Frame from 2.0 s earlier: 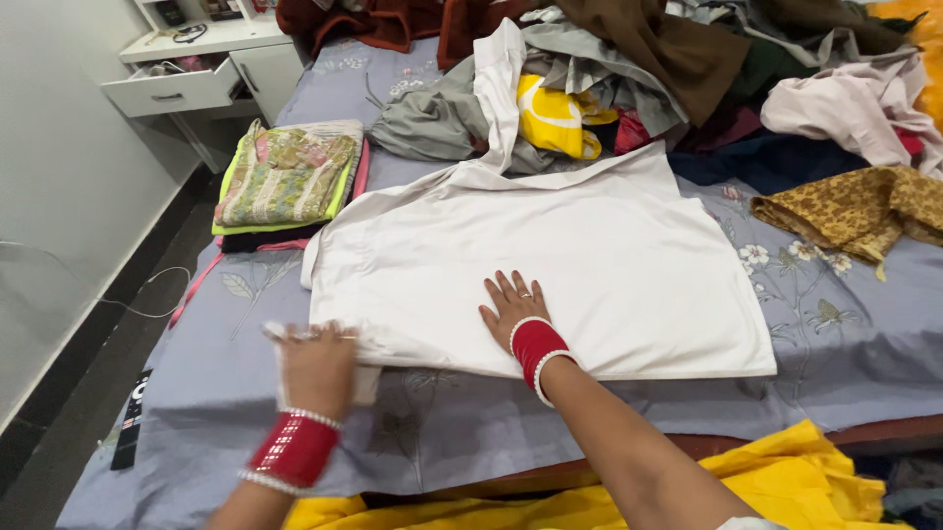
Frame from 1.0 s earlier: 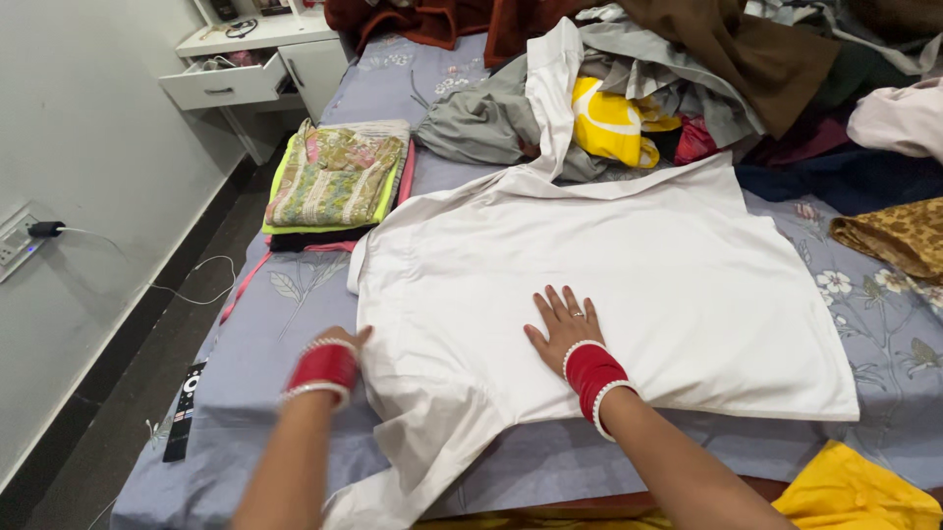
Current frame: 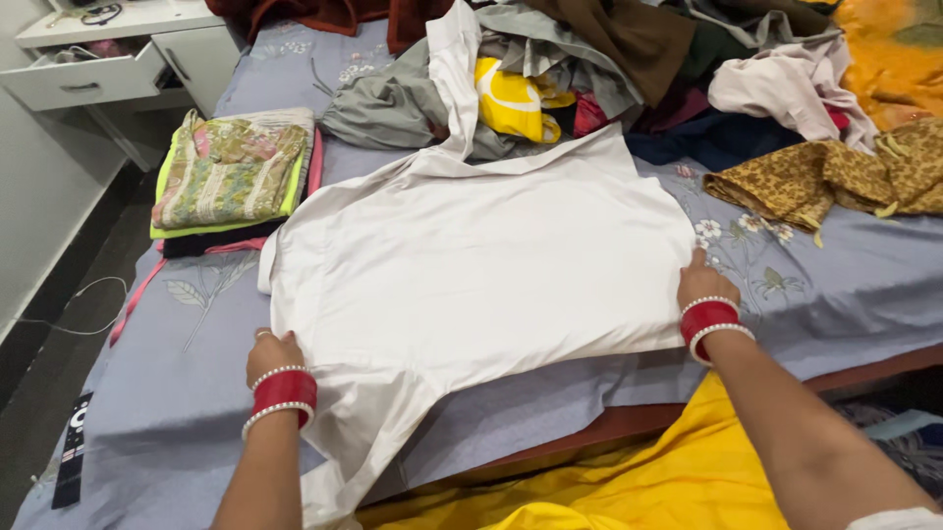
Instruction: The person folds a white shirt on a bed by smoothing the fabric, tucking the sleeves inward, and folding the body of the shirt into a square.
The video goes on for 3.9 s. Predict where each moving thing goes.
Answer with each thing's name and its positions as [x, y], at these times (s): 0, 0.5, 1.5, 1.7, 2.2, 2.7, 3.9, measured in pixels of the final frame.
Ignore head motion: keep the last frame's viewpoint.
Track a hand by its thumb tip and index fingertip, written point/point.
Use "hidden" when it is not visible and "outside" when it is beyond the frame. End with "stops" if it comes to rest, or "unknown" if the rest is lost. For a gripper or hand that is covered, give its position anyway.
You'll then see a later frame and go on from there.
white long-sleeved shirt: [479, 265] [503, 282] [509, 284] [512, 276] [516, 266] [530, 273] [515, 275]
left hand: [287, 332]/[267, 334] [308, 376]/[302, 363] [479, 324]/[464, 290] [406, 303]/[384, 276] [385, 270]/[360, 250] [357, 214]/[343, 210] [367, 239]/[332, 225]
right hand: [683, 268]/[701, 252] [699, 271]/[719, 236] [507, 285]/[515, 253] [462, 292]/[465, 263] [444, 276]/[454, 242] [438, 264]/[450, 231] [436, 263]/[442, 228]

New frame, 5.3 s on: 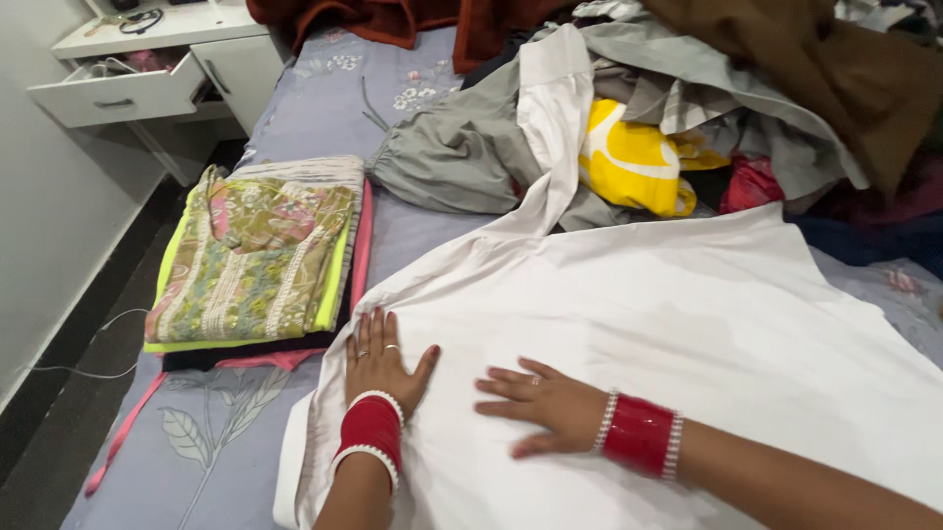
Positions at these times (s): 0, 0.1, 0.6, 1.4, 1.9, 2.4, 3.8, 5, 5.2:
white long-sleeved shirt: [619, 383] [612, 384] [613, 389] [598, 393] [594, 395] [613, 417] [592, 437] [617, 458] [628, 472]
left hand: [436, 349]/[385, 311] [434, 348]/[384, 309] [437, 338]/[397, 307] [530, 321]/[497, 281] [524, 345]/[489, 311] [503, 407]/[490, 367] [449, 431]/[433, 393] [456, 515]/[397, 471] outside/[575, 516]
right hand: [521, 423]/[494, 375] [584, 352]/[567, 319] [600, 365]/[592, 312] [699, 245]/[717, 216] [788, 294]/[811, 265] [521, 403]/[523, 355] [870, 456]/[905, 411] [802, 468]/[843, 423] outside/[665, 462]

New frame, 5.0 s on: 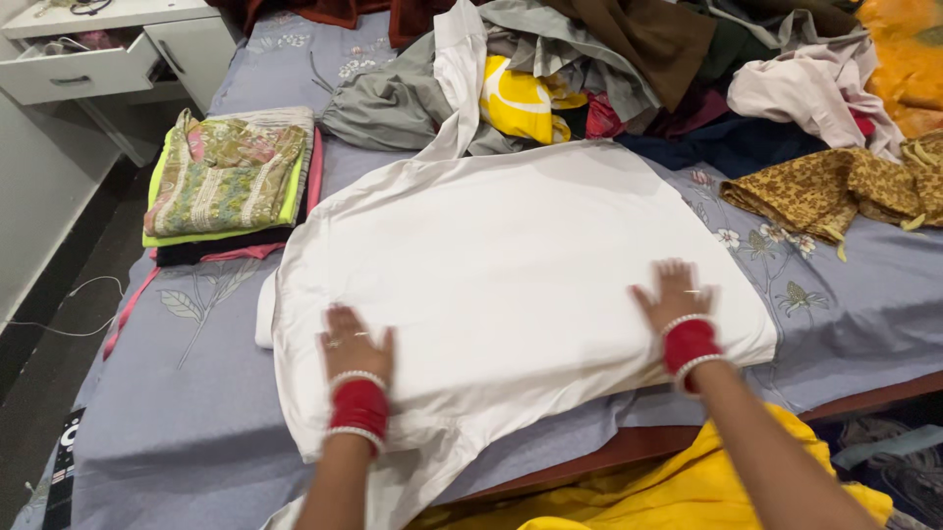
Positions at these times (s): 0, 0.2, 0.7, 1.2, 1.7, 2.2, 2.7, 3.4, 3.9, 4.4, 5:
white long-sleeved shirt: [508, 287] [510, 283] [511, 277] [500, 258] [485, 248] [478, 234] [469, 234] stops
left hand: [395, 328]/[352, 303] [510, 357]/[474, 310] [502, 400]/[512, 346] [373, 375]/[392, 355] [386, 276]/[380, 272] [405, 261]/[395, 255] [399, 259]/[399, 248] [483, 274]/[487, 258] [498, 279]/[485, 244] [502, 281]/[483, 243] [484, 278]/[481, 244]
right hand: [631, 288]/[659, 260] [530, 324]/[540, 286] [545, 408]/[520, 343] [669, 323]/[641, 313] [688, 234]/[689, 228] [688, 219]/[689, 215] [680, 210]/[684, 205] [689, 225]/[690, 194] [525, 301]/[515, 266] [577, 256]/[586, 222] [664, 230]/[675, 209]

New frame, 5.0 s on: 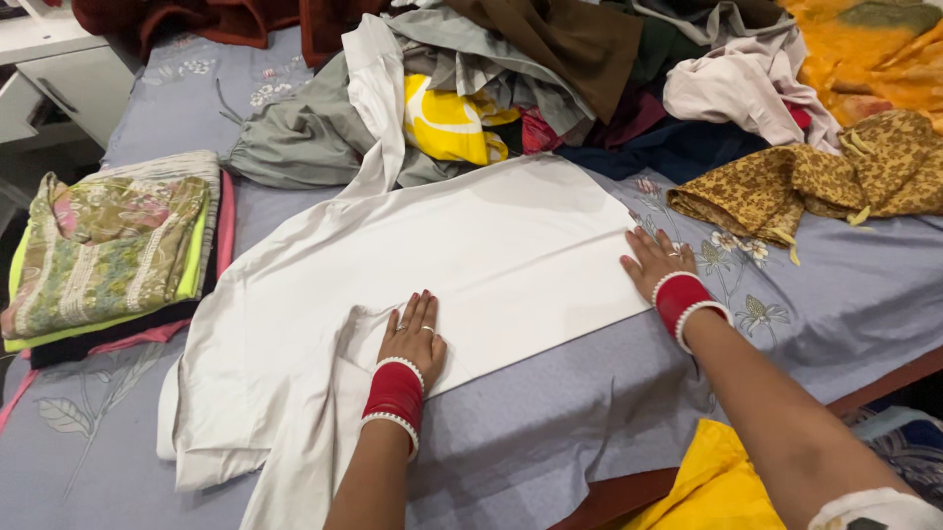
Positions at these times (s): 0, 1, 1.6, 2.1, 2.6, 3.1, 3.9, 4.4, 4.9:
white long-sleeved shirt: [413, 287] [436, 298] [430, 289] [441, 286] [437, 286] [436, 293] [439, 297] [433, 289] [427, 293]
left hand: [435, 337]/[428, 298] [370, 449]/[348, 377] [81, 361]/[77, 363] [272, 350]/[202, 297] [241, 422]/[214, 404] [353, 424]/[349, 400] [368, 405]/[355, 368] [329, 389]/[295, 362] [372, 372]/[329, 350]
right hand: [618, 258]/[626, 231] [397, 380]/[387, 340] [360, 396]/[357, 350] [361, 397]/[357, 351] [364, 396]/[360, 349] [369, 397]/[364, 348] [382, 384]/[369, 351] [371, 393]/[354, 358] [403, 352]/[398, 315]

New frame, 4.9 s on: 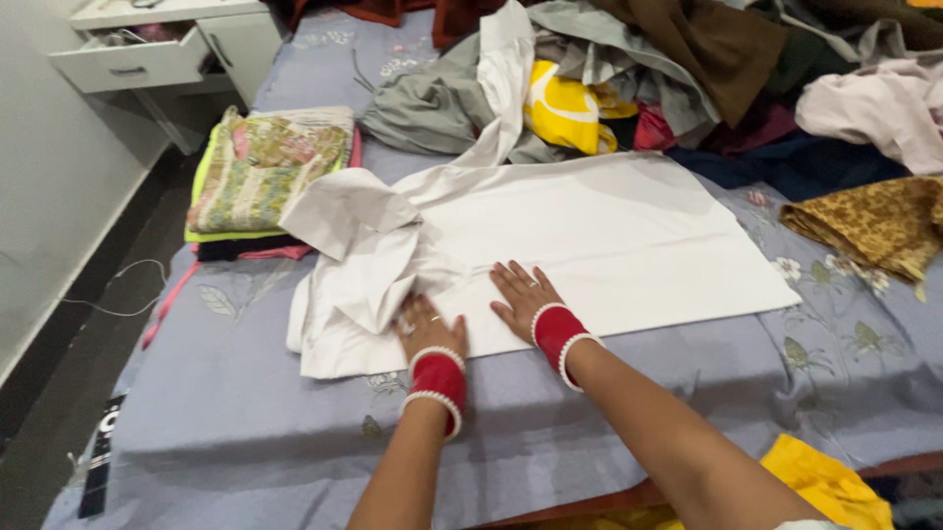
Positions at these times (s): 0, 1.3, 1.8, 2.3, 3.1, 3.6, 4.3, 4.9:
white long-sleeved shirt: [523, 258] [508, 252] [504, 264] [537, 269] [550, 279] [546, 269] [552, 270] [542, 275]
left hand: [461, 318]/[427, 291] [522, 347]/[491, 292] [397, 349]/[424, 317] [376, 379]/[397, 349] [357, 336]/[337, 311] [352, 333]/[335, 312] [376, 328]/[337, 315] [367, 351]/[347, 330]
right hand: [493, 306]/[492, 273] [681, 323]/[682, 274] [766, 286]/[738, 264] [749, 289]/[732, 280] [441, 352]/[449, 309] [420, 257]/[422, 250] [460, 161]/[466, 144] [582, 292]/[625, 245]

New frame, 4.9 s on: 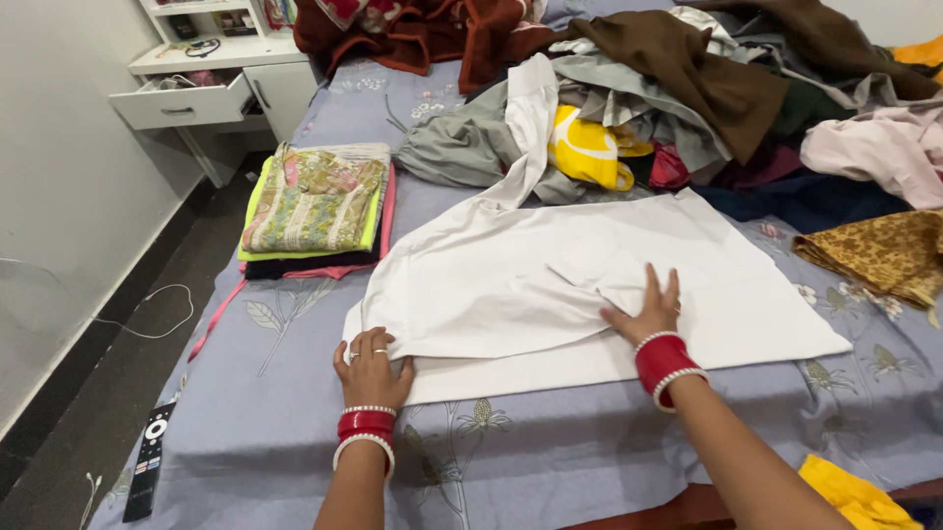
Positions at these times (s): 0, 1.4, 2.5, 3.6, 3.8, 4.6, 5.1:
white long-sleeved shirt: [575, 294] [561, 294] [568, 292] [561, 302] [562, 299] [552, 297] [545, 288]
left hand: [409, 362]/[391, 342] [475, 375]/[486, 343] [466, 393]/[471, 351] [508, 278]/[506, 283] [497, 258]/[498, 259] [542, 325]/[524, 295] [539, 325]/[522, 291]
right hand: [610, 314]/[651, 269] [768, 295]/[761, 295] [529, 356]/[522, 323] [530, 366]/[510, 335] [528, 369]/[508, 339] [617, 338]/[615, 305] [571, 341]/[576, 303]

